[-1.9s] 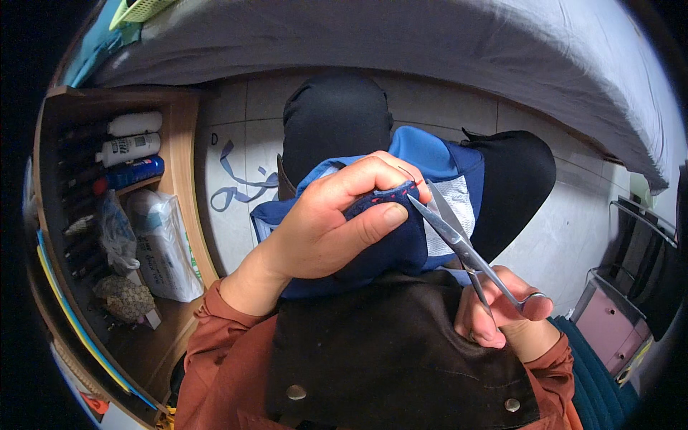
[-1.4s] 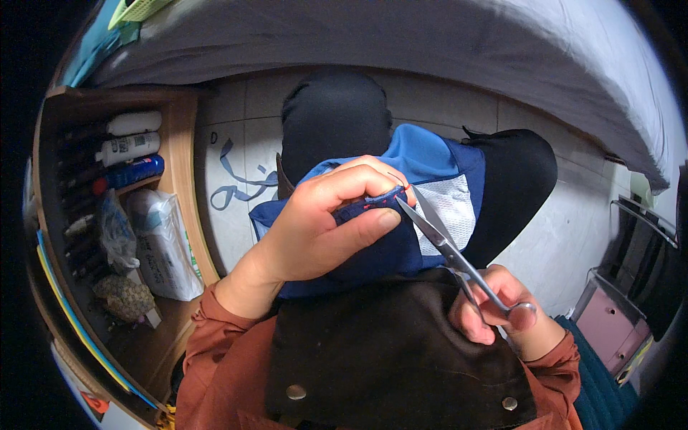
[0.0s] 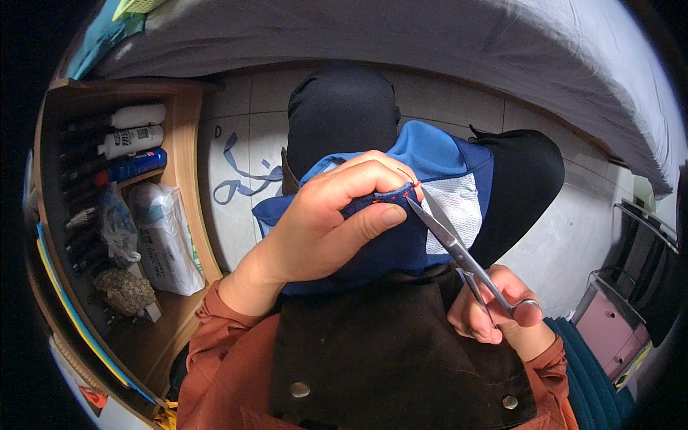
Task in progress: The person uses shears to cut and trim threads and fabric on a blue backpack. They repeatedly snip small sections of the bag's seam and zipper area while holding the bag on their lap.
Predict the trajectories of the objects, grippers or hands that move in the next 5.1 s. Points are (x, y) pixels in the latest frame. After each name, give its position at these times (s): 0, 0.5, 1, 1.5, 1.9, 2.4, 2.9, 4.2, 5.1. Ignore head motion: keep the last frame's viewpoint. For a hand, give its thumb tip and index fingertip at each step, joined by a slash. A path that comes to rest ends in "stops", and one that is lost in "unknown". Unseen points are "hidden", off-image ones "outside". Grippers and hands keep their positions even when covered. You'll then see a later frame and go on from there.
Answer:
metal shears: (457, 249) (444, 251) (477, 223) (452, 254) (446, 250) (425, 249) (453, 247) (480, 214) (492, 154)
blue backpack: (382, 218) (380, 218) (379, 218) (380, 220) (380, 221) (381, 222) (377, 223) (372, 219) (362, 221)
left hand: (409, 218)/(406, 208) (399, 220)/(398, 208) (394, 218)/(391, 206) (389, 217)/(391, 201) (395, 213)/(393, 198) (387, 214)/(393, 197) (391, 214)/(397, 193) (419, 279)/(426, 264) unknown
right hand: (545, 309)/(479, 330) (512, 339)/(460, 329) (522, 340)/(476, 315) (530, 334)/(478, 335) (527, 325)/(474, 332) (465, 351)/(447, 326) (513, 350)/(465, 333) (494, 317)/(454, 303) (415, 232)/(425, 200)

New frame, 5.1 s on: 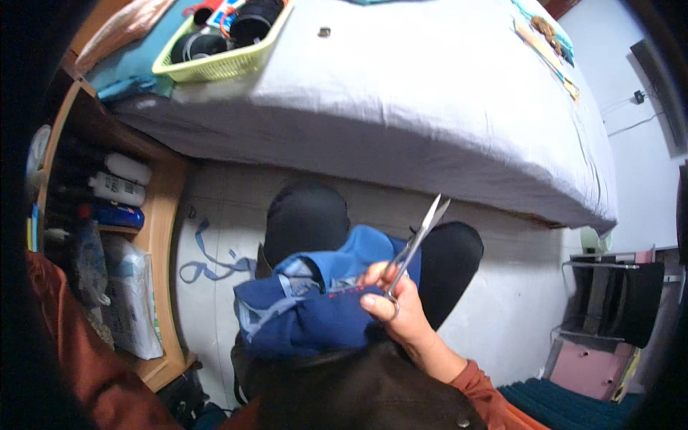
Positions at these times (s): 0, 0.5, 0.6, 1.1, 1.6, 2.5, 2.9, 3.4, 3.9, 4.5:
metal shears: (414, 243) (417, 259) (422, 250) (464, 229) (466, 229) (442, 303) (417, 328) (413, 324) (418, 319) (405, 326)
blue backpack: (323, 296) (324, 303) (321, 297) (339, 291) (341, 279) (341, 282) (342, 288) stops
left hand: (84, 295)/(82, 212) (301, 295)/(306, 277) (282, 277)/(286, 255) (323, 220)/(336, 151) (374, 299)/(373, 288) (379, 286)/(378, 275) (377, 292)/(378, 278) (371, 294)/(372, 279) (366, 291)/(371, 276) (368, 297)/(371, 281)
right hand: (361, 302)/(368, 281) (365, 313)/(370, 293) (368, 307)/(371, 282) (401, 276)/(409, 252) (405, 279)/(411, 257) (451, 381)/(423, 353) (488, 364)/(428, 391) (479, 353)/(424, 386) (470, 372)/(421, 381) (469, 363)/(421, 386)

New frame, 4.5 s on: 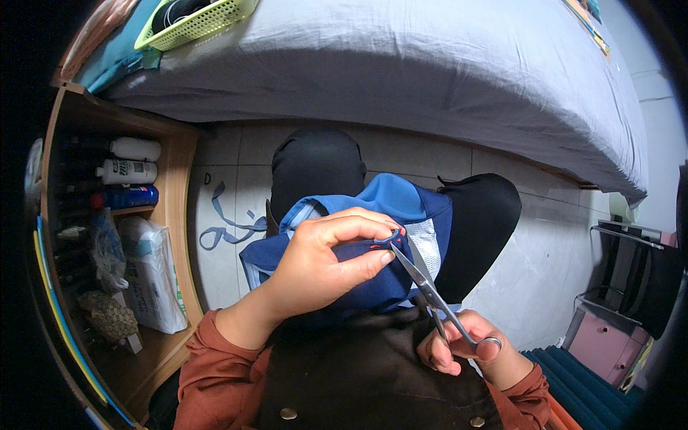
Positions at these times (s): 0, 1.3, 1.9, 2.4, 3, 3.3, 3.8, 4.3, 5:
metal shears: (432, 295) (423, 299) (469, 192) (457, 182) (463, 189) (495, 203) (505, 263) (498, 237) (487, 235)
left hand: (389, 261)/(392, 240) (378, 264)/(385, 243) (365, 246)/(357, 218) (333, 214)/(328, 212) (323, 224)/(333, 223) (369, 273)/(370, 268) (406, 304)/(402, 301) (414, 309)/(407, 306) (407, 302)/(400, 296)
right hand: (501, 346)/(445, 364) (482, 359)/(444, 366) (385, 243)/(400, 217) (367, 240)/(385, 217) (383, 242)/(400, 216) (399, 252)/(422, 227) (419, 308)/(440, 288) (427, 303)/(439, 280) (423, 302)/(435, 275)

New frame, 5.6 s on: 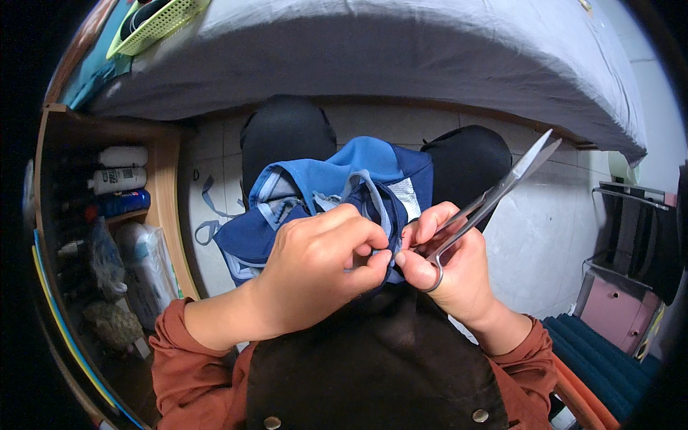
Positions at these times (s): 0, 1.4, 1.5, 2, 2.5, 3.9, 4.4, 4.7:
metal shears: (486, 202) (475, 200) (479, 194) (472, 200) (464, 176) (448, 152) (456, 190) (443, 178)
blue backpack: (328, 213) (324, 216) (326, 211) (318, 208) (317, 212) (313, 208) (316, 216) (316, 226)
left hand: (376, 256)/(377, 246) (377, 255)/(365, 252) (377, 251)/(370, 248) (367, 249)/(369, 238) (368, 264)/(366, 254) (350, 245)/(353, 241) (372, 232)/(363, 225) (374, 196)/(369, 204)
right hand: (400, 260)/(420, 235) (403, 258)/(418, 236) (405, 252)/(421, 229) (389, 247)/(410, 225) (394, 231)/(408, 215) (379, 202)/(401, 189) (363, 266)/(387, 241) (374, 251)/(387, 231)

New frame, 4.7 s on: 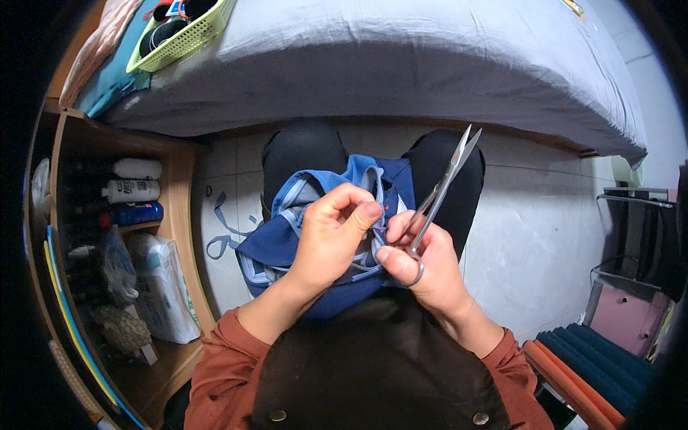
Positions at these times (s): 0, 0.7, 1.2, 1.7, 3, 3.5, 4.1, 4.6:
metal shears: (441, 189) (427, 173) (461, 178) (468, 177) (443, 165) (434, 254) (434, 298) (433, 294)
blue backpack: (328, 234) (326, 223) (321, 227) (318, 220) (348, 195) (328, 202) (335, 214) (339, 209)
left hand: (379, 207)/(375, 215) (365, 270)/(375, 265) (353, 268)/(346, 236) (343, 236)/(335, 229) (357, 192)/(355, 191) (366, 243)/(359, 235) (382, 266)/(378, 255) (382, 266)/(377, 250)
right hand: (380, 256)/(391, 239) (373, 235)/(385, 231) (381, 223)/(399, 212) (374, 217)/(397, 204) (398, 178)/(408, 175) (486, 336)/(433, 326) (491, 351)/(447, 355) (487, 348)/(450, 343)

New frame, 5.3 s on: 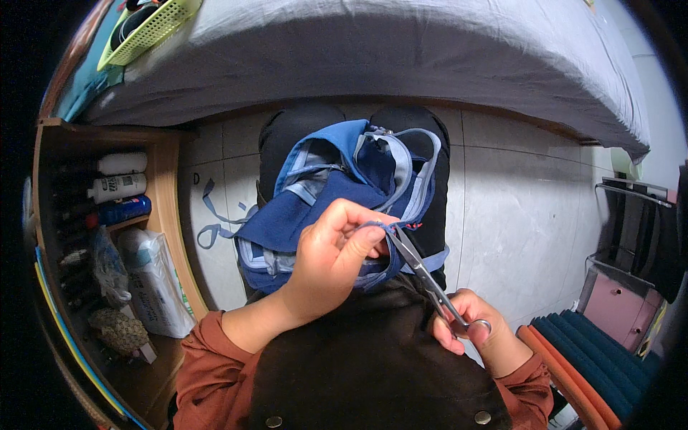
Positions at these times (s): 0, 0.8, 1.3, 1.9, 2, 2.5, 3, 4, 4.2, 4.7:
metal shears: (430, 282) (447, 269) (455, 277) (448, 279) (448, 280) (433, 279) (432, 279) (442, 283) (438, 284) (438, 278)
blue backpack: (335, 206) (335, 210) (334, 207) (335, 210) (337, 210) (344, 213) stops
left hand: (377, 229)/(378, 228) (399, 225)/(393, 232) (409, 234)/(401, 240) (412, 241)/(404, 245) (411, 241)/(403, 245) (413, 254)/(398, 262) (411, 250)/(398, 259) (416, 256)/(404, 263) (415, 254)/(402, 262) (416, 249)/(404, 257)
right hand: (488, 334)/(443, 343) (477, 311)/(491, 284) (489, 319)/(499, 292) (484, 320)/(496, 298) (484, 319)/(496, 299) (477, 298)/(484, 284) (469, 302)/(471, 285) (482, 312)/(473, 294) (475, 312)/(472, 297) (473, 290)/(479, 284)

